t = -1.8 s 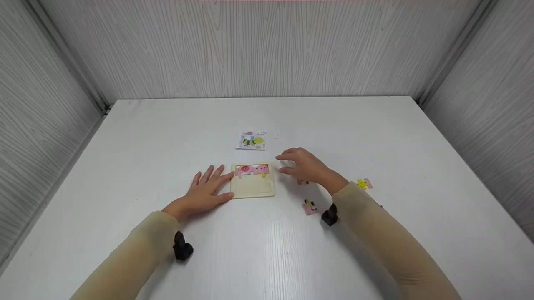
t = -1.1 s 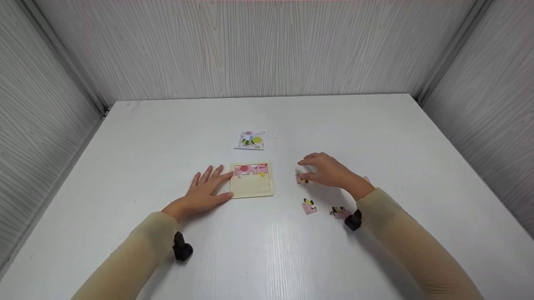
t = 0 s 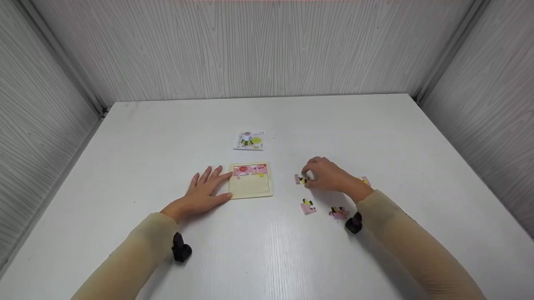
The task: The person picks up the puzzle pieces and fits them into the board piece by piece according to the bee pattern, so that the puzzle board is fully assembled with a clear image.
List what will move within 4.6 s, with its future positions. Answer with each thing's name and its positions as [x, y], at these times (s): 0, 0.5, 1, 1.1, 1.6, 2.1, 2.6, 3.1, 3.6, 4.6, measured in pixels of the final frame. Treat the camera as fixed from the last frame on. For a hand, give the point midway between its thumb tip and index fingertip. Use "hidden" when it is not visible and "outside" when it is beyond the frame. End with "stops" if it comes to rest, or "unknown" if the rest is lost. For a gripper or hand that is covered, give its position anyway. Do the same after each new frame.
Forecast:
pink-edged puzzle piece with white wing and bee stripes: [301, 179] [301, 179] [296, 176] [294, 177] [278, 177] [263, 179] [252, 179] [244, 180] stops
right hand: [301, 177] [300, 176] [295, 172] [293, 173] [277, 174] [263, 178] [251, 178] [245, 177] [241, 177] [239, 176]

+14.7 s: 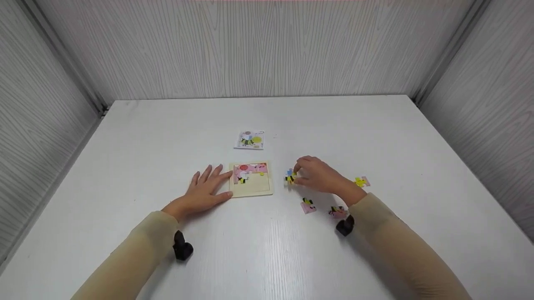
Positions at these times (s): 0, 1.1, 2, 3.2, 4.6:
puzzle piece with blue wing and bee stripes: [290, 177] [256, 177] [250, 178] stops
right hand: [291, 174] [257, 175] [252, 174] stops

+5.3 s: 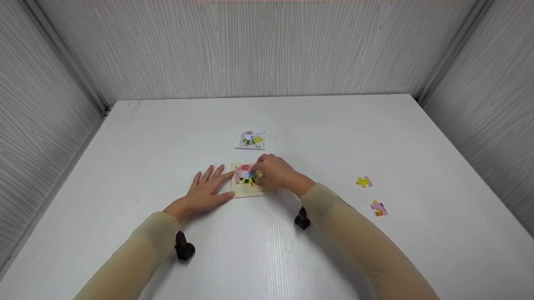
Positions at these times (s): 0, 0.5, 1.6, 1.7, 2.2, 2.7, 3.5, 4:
right hand: [250, 175] [250, 175] [251, 179] [251, 177] [261, 170] [276, 166] [299, 164] [316, 162]

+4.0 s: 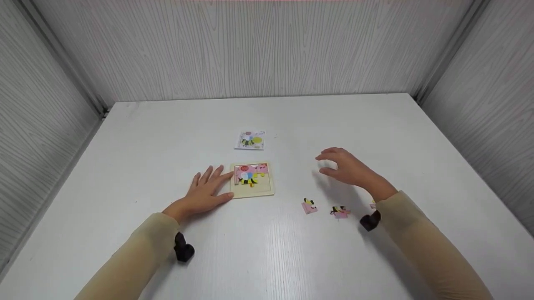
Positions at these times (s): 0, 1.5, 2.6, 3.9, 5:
yellow puzzle piece with pink edge: hidden [363, 181] [349, 178] [303, 175] [268, 175]
right hand: [315, 162] [364, 176] [351, 177] [304, 173] [269, 173]

